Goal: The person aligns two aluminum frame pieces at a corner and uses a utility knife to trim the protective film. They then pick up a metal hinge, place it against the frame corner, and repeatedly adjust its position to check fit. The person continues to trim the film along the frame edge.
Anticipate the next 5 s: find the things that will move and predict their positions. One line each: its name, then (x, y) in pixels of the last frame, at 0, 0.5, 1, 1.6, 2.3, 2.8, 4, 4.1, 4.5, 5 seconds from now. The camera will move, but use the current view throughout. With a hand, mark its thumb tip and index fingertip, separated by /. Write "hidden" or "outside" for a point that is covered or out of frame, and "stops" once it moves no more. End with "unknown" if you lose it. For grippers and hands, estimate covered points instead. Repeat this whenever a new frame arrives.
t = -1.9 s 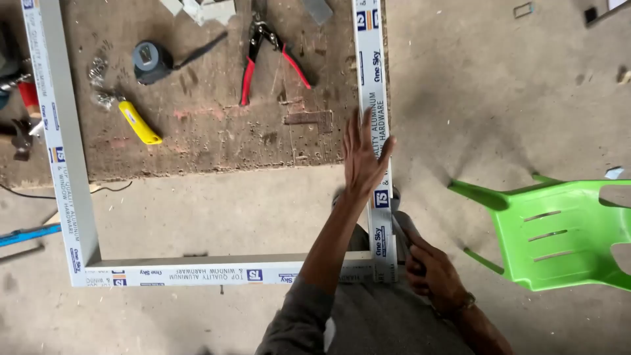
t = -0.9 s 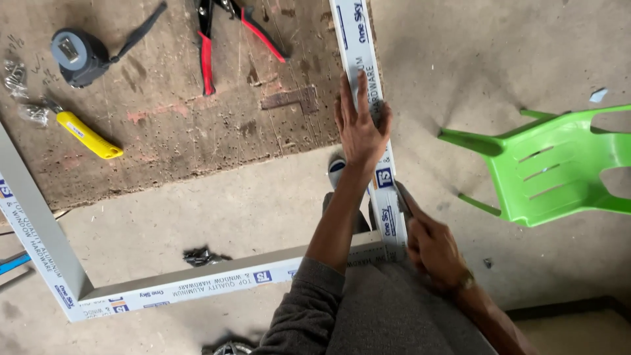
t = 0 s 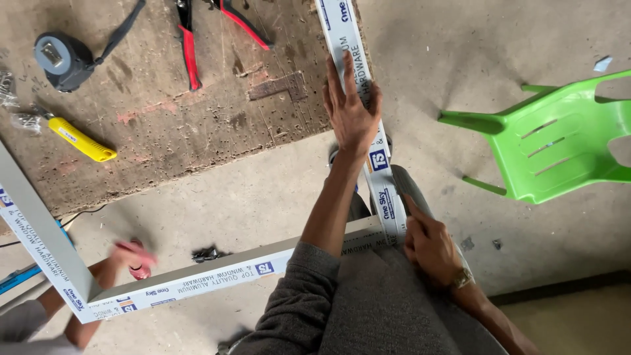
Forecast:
thin metal file with pointed tang: (406, 207) (404, 204) (407, 210) (401, 198) (396, 176) (395, 176) (392, 174) (396, 177) (392, 172) (392, 172)
right hand: (409, 221)/(405, 195) (408, 216)/(403, 196) (408, 223)/(404, 202) (403, 210)/(398, 187) (402, 183)/(393, 165) (401, 184)/(392, 165) (399, 183)/(391, 163) (404, 194)/(395, 171) (399, 184)/(393, 168) (398, 179)/(385, 161)

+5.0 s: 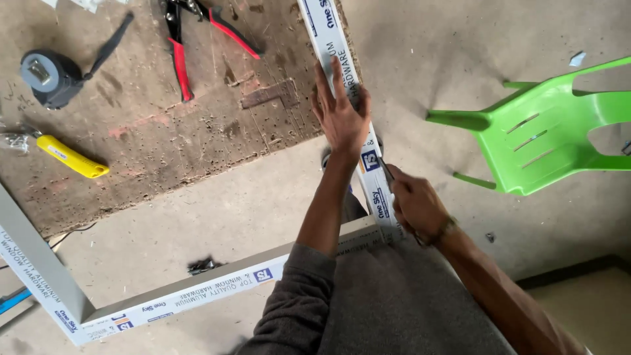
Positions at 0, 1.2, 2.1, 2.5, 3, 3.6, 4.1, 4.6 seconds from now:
thin metal file with pointed tang: (387, 175) (393, 187) (395, 192) (400, 205) (401, 210) (395, 200) (388, 182) (386, 171)
right hand: (394, 181)/(380, 164) (397, 199)/(390, 178) (399, 205)/(391, 187) (405, 221)/(396, 199) (408, 225)/(399, 203) (399, 211)/(393, 192) (393, 192)/(388, 174) (392, 179)/(381, 161)

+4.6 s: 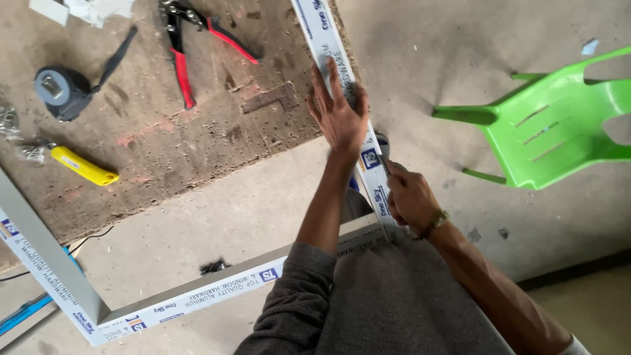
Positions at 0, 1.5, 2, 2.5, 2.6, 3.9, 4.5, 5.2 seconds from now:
thin metal file with pointed tang: (385, 170) (307, 256) (382, 226) (371, 171) (362, 186) (381, 240) stops
yellow-handled pliers: hidden outside outside outside (313, 3) (414, 125) (414, 123) (419, 125)
left hand: (359, 82)/(328, 62) (315, 246)/(325, 248) (385, 204)/(378, 214) (380, 174)/(360, 181) (371, 185)/(362, 187) (391, 234)/(376, 240) stops
right hand: (391, 178)/(380, 160) outside unknown

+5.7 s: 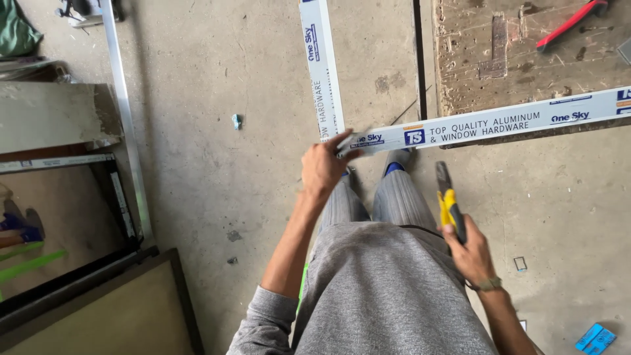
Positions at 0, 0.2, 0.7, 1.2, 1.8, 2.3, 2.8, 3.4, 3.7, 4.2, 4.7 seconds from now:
thin metal file with pointed tang: (352, 143) (387, 145) (498, 40) (528, 13) (513, 26) stops
yellow-handled pliers: (450, 202) (518, 185) outside outside outside outside outside outside outside outside hidden
steel butt hinge: hidden hidden outside outside outside outside outside outside outside outside (568, 165)
small stack of aluminum plates: hidden hidden outside outside outside (573, 101) (547, 152) (476, 156) (471, 178) (458, 182) (406, 221)
left hand: (363, 155)/(356, 133) (390, 153)/(379, 125) (525, 38)/(508, 32) (533, 26)/(541, 4) outside (585, 127)/(561, 63) (559, 175)/(527, 126) (508, 158)/(463, 145) (499, 174)/(466, 171) (485, 186)/(442, 173) (425, 232)/(391, 209)
right hand: (447, 226)/(447, 229) (512, 207)/(518, 204) outside outside outside (574, 108)/(545, 93) (577, 140)/(551, 133) outside outside outside (557, 168)/(577, 164)

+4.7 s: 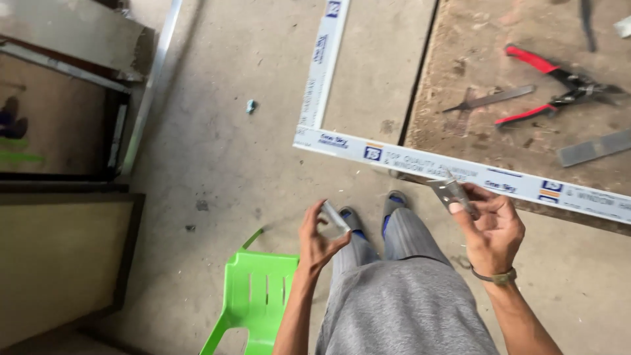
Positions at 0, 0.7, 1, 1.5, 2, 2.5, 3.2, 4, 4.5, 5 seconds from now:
steel butt hinge: (454, 195) (413, 201) (371, 216) (380, 216) (384, 195) (363, 181) (369, 181) (365, 153) (355, 156) (354, 157)
small stack of aluminum plates: (335, 216) (341, 182) (334, 179) (346, 164) (350, 163) hidden hidden hidden hidden hidden
left hand: (347, 233)/(327, 201) (342, 201)/(339, 160) (335, 197)/(334, 156) (359, 172)/(329, 155) (364, 165)/(336, 160) (348, 157)/(339, 158) (344, 158)/(339, 151) (338, 165)/(335, 156) (334, 167)/(326, 160) (346, 166)/(332, 161)
right hand: (456, 205)/(471, 207) (401, 219)/(427, 189) (369, 223)/(387, 206) (378, 236)/(391, 217) (381, 212)/(388, 206) (360, 201)/(377, 192) (372, 187)/(390, 160) (378, 158)/(384, 161) (367, 157)/(374, 154) (365, 158)/(372, 155)

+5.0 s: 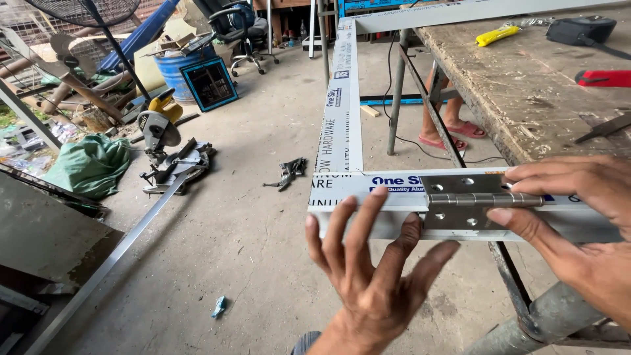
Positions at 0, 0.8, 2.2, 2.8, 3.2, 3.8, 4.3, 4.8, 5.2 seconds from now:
steel butt hinge: (473, 201) (467, 187) (459, 186) (467, 191) (471, 192) (476, 192) (476, 190) (467, 187) (466, 189)
left hand: (456, 242)/(416, 225) (508, 206)/(422, 204) (452, 220)/(403, 199) (468, 216)/(474, 185) (465, 214)/(473, 184) (453, 217)/(475, 187) (454, 214)/(475, 184) (428, 203)/(459, 177) (427, 204)/(451, 185)
right hand: (496, 211)/(517, 190) (486, 195)/(503, 176) (485, 198)/(476, 157) (482, 221)/(476, 171) (491, 229)/(490, 170) (519, 205)/(505, 170) (505, 223)/(499, 162) (494, 215)/(491, 164) (488, 216)/(494, 165)

